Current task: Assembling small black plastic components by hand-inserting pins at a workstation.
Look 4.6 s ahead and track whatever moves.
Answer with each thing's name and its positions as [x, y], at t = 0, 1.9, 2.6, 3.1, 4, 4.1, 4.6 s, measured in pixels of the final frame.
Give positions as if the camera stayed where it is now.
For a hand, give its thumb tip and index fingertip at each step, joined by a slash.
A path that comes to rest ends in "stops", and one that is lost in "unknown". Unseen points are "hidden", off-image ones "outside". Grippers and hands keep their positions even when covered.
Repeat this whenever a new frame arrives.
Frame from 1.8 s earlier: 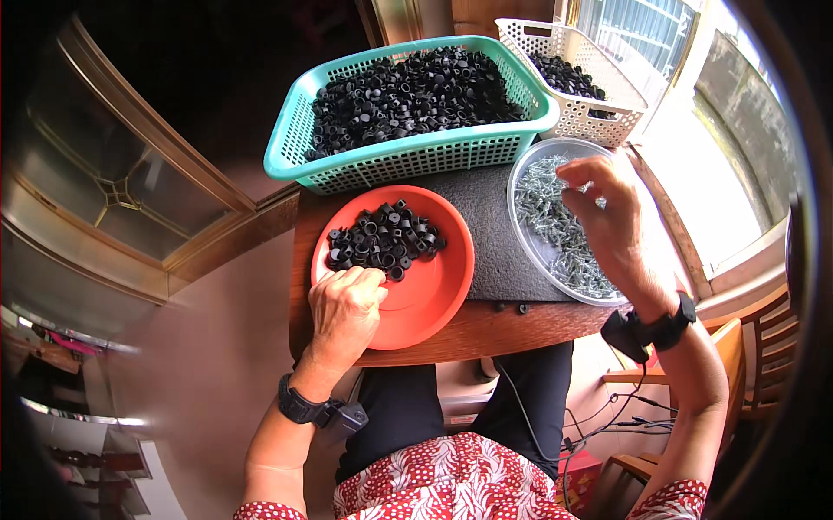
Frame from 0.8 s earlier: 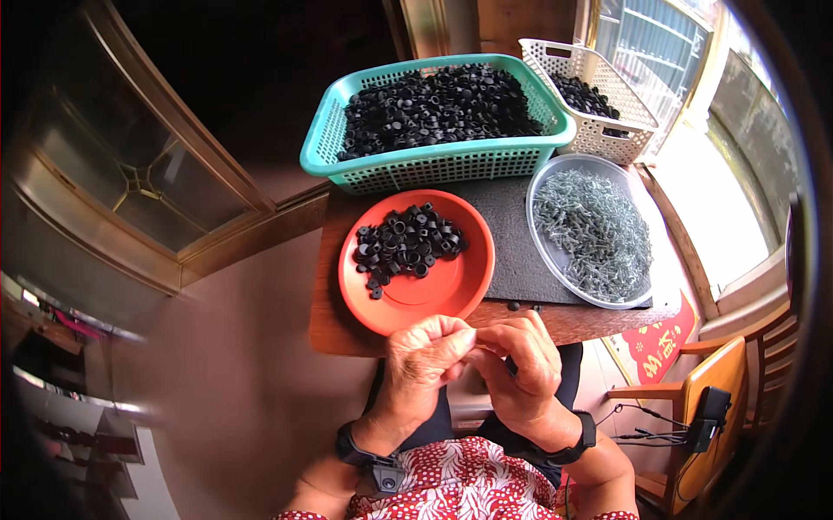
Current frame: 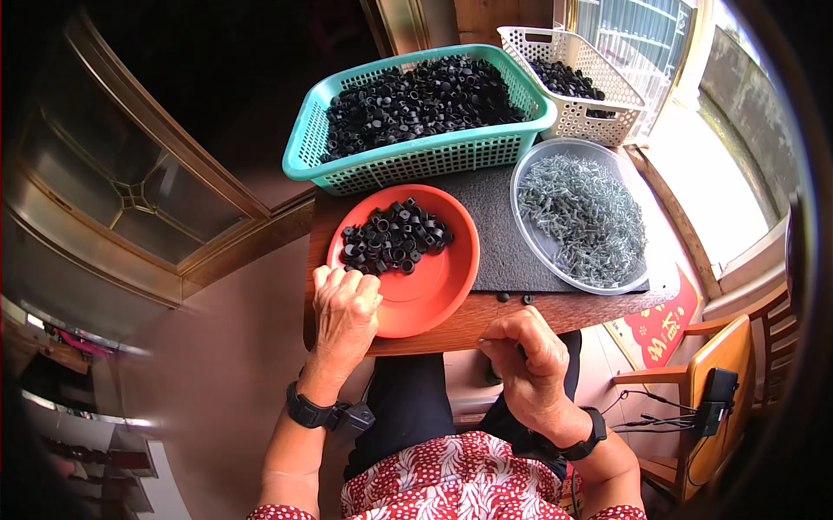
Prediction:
small black plastic cap: hidden [441, 328] [448, 338] [452, 344] [453, 348] [454, 347] [456, 354]
small silver metal pin: [483, 342] [453, 329] hidden hidden [461, 345] [461, 346] hidden
left hand: [377, 296]/[374, 288] [441, 336]/[436, 317] [454, 349]/[443, 327] [459, 358]/[449, 333] [457, 360]/[447, 335] [459, 360]/[449, 335] [461, 364]/[449, 344]
right hand: [488, 346]/[497, 338] [459, 341]/[468, 326] [462, 347]/[471, 331] [465, 351]/[471, 335] [463, 356]/[476, 340] [464, 355]/[475, 341] [465, 359]/[481, 354]

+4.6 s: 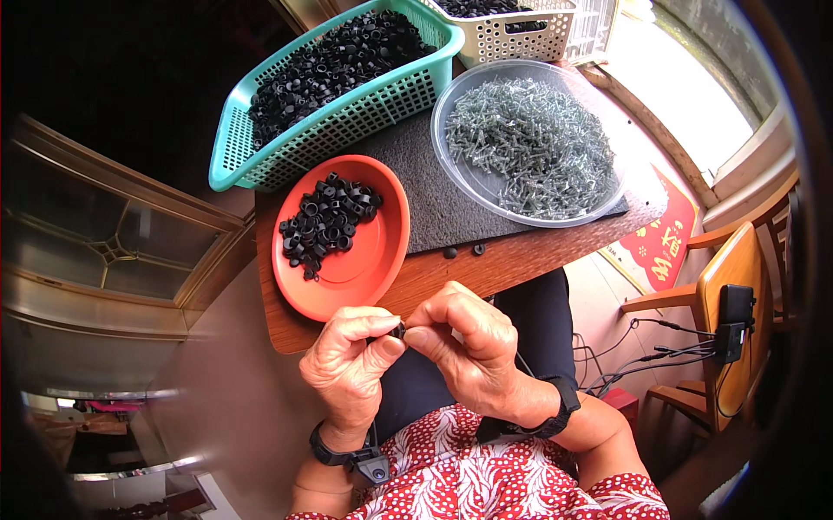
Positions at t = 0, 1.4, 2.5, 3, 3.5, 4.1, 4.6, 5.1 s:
small black plastic cap: [397, 331] [315, 313] [319, 298] [336, 308] [344, 313] [356, 317] [363, 315] [372, 315]
small silver metal pin: hidden [323, 307] [328, 296] [343, 304] [353, 310] [365, 313] [372, 312] [381, 313]
small black plastic cap: hidden hidden [342, 297] [356, 301] [379, 302] [383, 305] [387, 307] [394, 305]
left hand: [405, 341]/[387, 322] [304, 315]/[313, 309] [310, 302]/[310, 289] [331, 319]/[326, 302] [341, 322]/[337, 302] [352, 322]/[343, 303] [359, 324]/[352, 303] [367, 321]/[359, 306]
right hand: [407, 335]/[422, 328] [370, 249]/[358, 244] [349, 313]/[352, 287] [357, 317]/[356, 286] [382, 316]/[382, 286] [389, 321]/[384, 293] [400, 320]/[388, 291] [407, 319]/[395, 290]

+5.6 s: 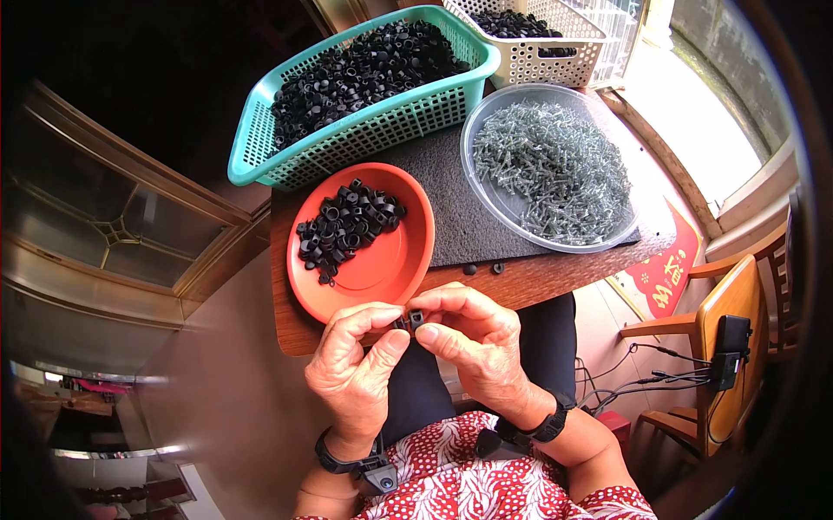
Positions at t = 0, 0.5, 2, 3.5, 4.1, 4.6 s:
small black plastic cap: [401, 322] [402, 321] [415, 327] [410, 338] stops
small black plastic cap: [416, 318] [416, 321] [425, 323] [420, 339] stops
left hand: [405, 332]/[389, 312] [409, 326]/[395, 306] [415, 338]/[406, 321] [413, 346]/[398, 322] [413, 346]/[394, 320] [418, 349]/[402, 325]
right hand: [423, 334]/[418, 300] [423, 336]/[418, 301] [436, 325]/[428, 303] [422, 353]/[429, 324] stops

